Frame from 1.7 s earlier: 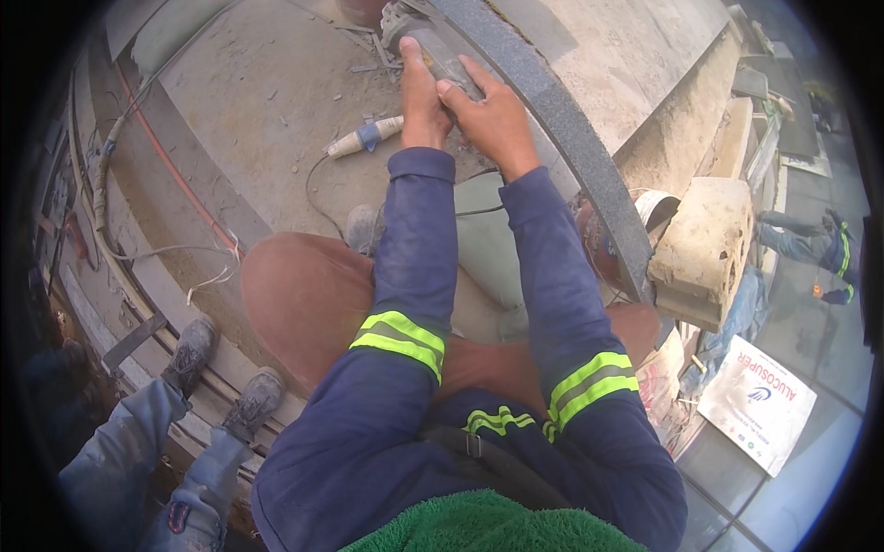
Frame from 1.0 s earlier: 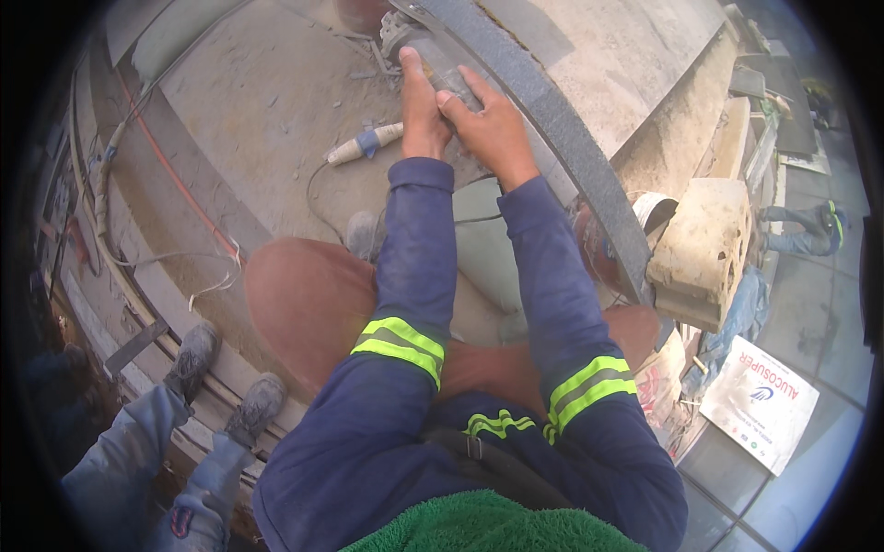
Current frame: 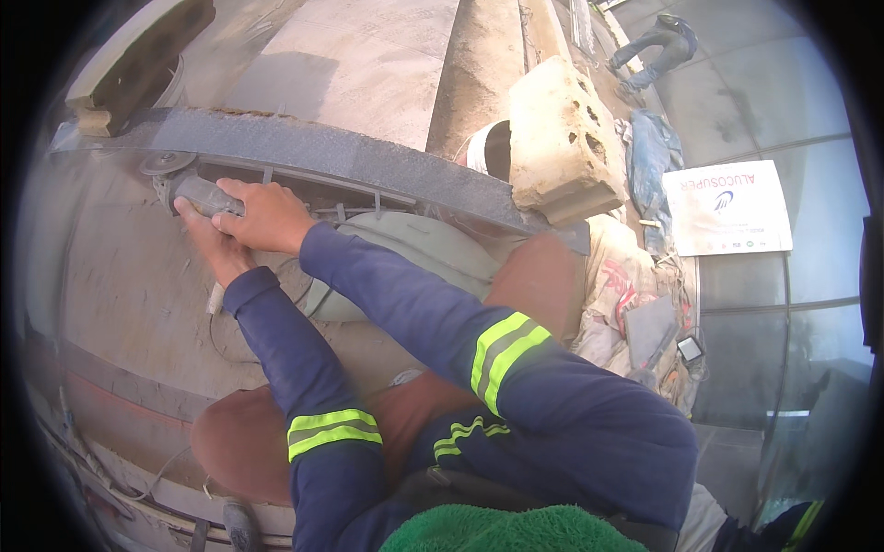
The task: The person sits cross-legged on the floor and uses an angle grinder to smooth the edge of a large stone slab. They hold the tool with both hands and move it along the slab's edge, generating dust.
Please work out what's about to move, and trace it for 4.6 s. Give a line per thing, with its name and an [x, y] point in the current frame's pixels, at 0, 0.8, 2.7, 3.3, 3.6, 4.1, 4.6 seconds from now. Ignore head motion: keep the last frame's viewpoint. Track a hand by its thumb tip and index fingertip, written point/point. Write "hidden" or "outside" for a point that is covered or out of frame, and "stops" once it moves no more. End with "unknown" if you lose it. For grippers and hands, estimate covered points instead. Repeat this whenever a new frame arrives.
dusty grey angle grinder: [200, 193] [211, 189] [223, 187] stops
left hand: [179, 201]/[205, 181] [185, 198]/[211, 169] [198, 199]/[226, 170] [190, 192]/[216, 165] stops
right hand: [219, 225]/[227, 181] [230, 220]/[240, 182] [242, 221]/[248, 174] [232, 213]/[242, 173] [238, 217]/[248, 179] [244, 217]/[251, 175] [232, 216]/[246, 177]

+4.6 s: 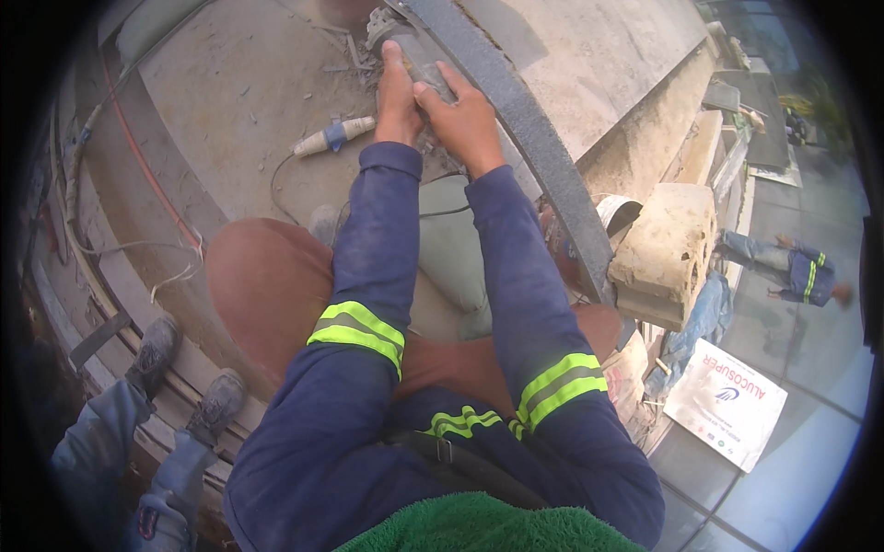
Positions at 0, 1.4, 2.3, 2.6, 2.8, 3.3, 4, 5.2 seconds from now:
dusty grey angle grinder: [416, 57] [420, 62] [426, 71] [426, 68] [422, 64] [427, 68] stops
left hand: [385, 43]/[419, 44] [389, 50]/[423, 51] [393, 56]/[428, 58] [393, 55]/[428, 58] [391, 50]/[423, 53] [396, 54]/[426, 56] [400, 62]/[436, 64] [398, 56]/[431, 61]
right hand: [416, 90]/[440, 73] [421, 100]/[446, 77] [426, 109]/[451, 82] [427, 105]/[456, 75] [424, 101]/[450, 78] [428, 105]/[452, 81] [436, 115]/[458, 90] [430, 107]/[453, 88]

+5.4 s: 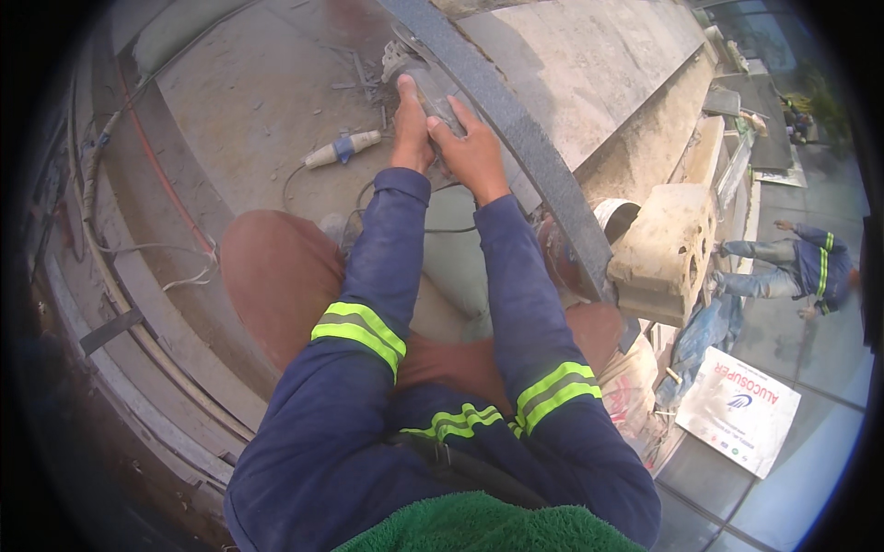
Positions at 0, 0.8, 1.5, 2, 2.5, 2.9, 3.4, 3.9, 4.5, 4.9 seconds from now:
dusty grey angle grinder: [430, 90] [434, 96] [438, 101] [438, 101] [433, 91] [437, 102] [439, 106] [438, 100] [443, 109] [445, 113]
left hand: [401, 76]/[427, 79] [405, 81]/[431, 84] [409, 88]/[435, 89] [409, 89]/[439, 91] [404, 79]/[436, 84] [407, 89]/[437, 90] [409, 92]/[442, 95] [408, 86]/[439, 87] [412, 95]/[446, 98] [413, 99]/[449, 100]
right hand: [430, 121]/[452, 100] [436, 131]/[454, 112] [441, 139]/[460, 116] [439, 140]/[461, 117] [434, 125]/[457, 102] [439, 139]/[463, 112] [442, 143]/[464, 118] [440, 135]/[463, 111] [447, 147]/[469, 121] [449, 152]/[471, 126]

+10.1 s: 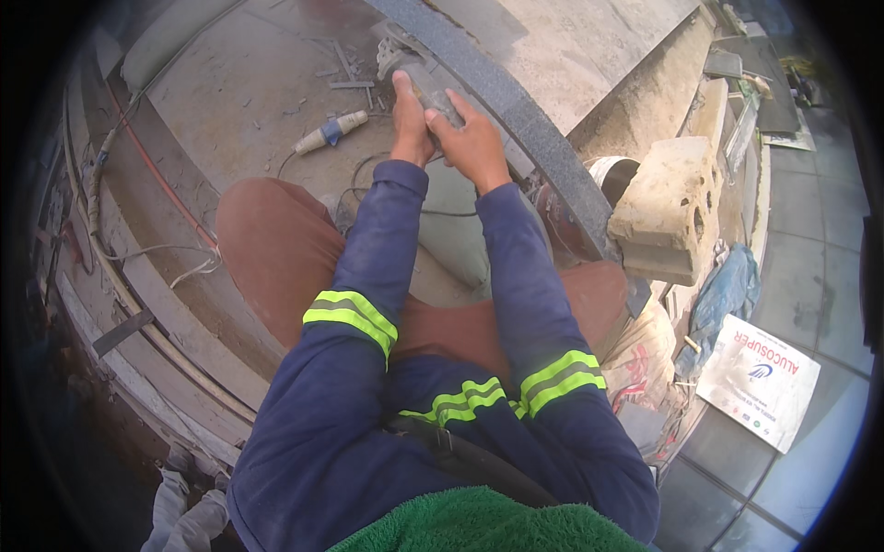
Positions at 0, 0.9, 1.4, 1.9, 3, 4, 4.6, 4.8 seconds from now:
dusty grey angle grinder: [425, 83] [434, 92] [437, 96] [441, 100] [437, 95] [440, 101] [445, 103] [447, 105]
left hand: [393, 73]/[428, 73] [401, 81]/[438, 79] [405, 85]/[440, 84] [409, 89]/[443, 86] [405, 84]/[442, 84] [409, 89]/[445, 90] [413, 93]/[449, 91] [415, 94]/[452, 92]
right hand: [429, 117]/[448, 98] [438, 127]/[461, 100] [443, 133]/[465, 106] [447, 138]/[469, 111] [440, 132]/[465, 107] [444, 138]/[468, 112] [450, 141]/[472, 115] [451, 142]/[474, 117]

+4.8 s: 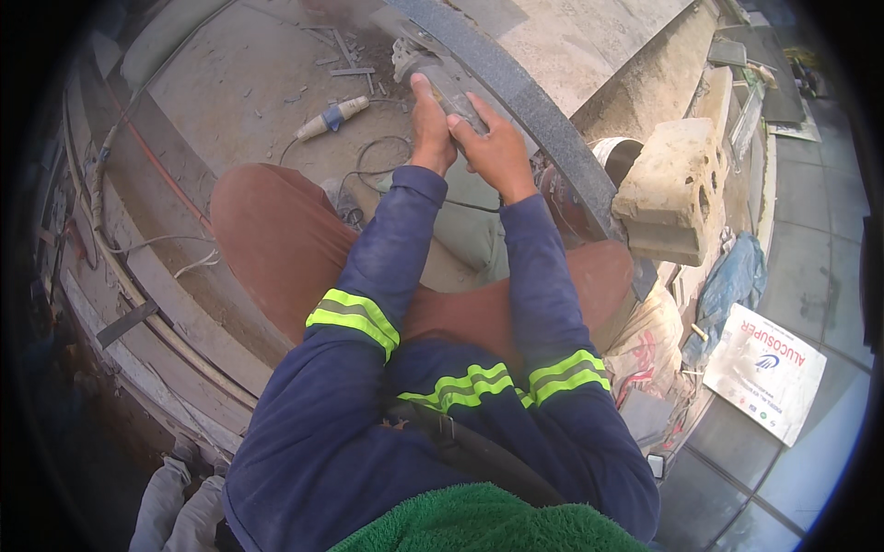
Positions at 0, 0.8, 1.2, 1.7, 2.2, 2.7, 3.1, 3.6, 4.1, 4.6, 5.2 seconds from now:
dusty grey angle grinder: [445, 86] [450, 94] [452, 97] [444, 83] [447, 84] [451, 91] [452, 95] [457, 99] [461, 105] [465, 111] [469, 115]
left hand: [413, 76]/[450, 74] [418, 84]/[454, 81] [420, 85]/[459, 86] [413, 72]/[450, 74] [414, 74]/[448, 74] [419, 80]/[454, 79] [419, 83]/[455, 81] [425, 89]/[461, 86] [430, 93]/[467, 93] [433, 99]/[470, 98] [437, 103]/[475, 102]
right hand: [450, 122]/[473, 97] [456, 132]/[479, 106] [459, 135]/[480, 110] [449, 119]/[472, 96] [451, 120]/[473, 95] [455, 128]/[478, 101] [457, 130]/[480, 105] [463, 138]/[485, 110] [467, 144]/[488, 120] [472, 150]/[491, 127] [476, 155]/[495, 132]

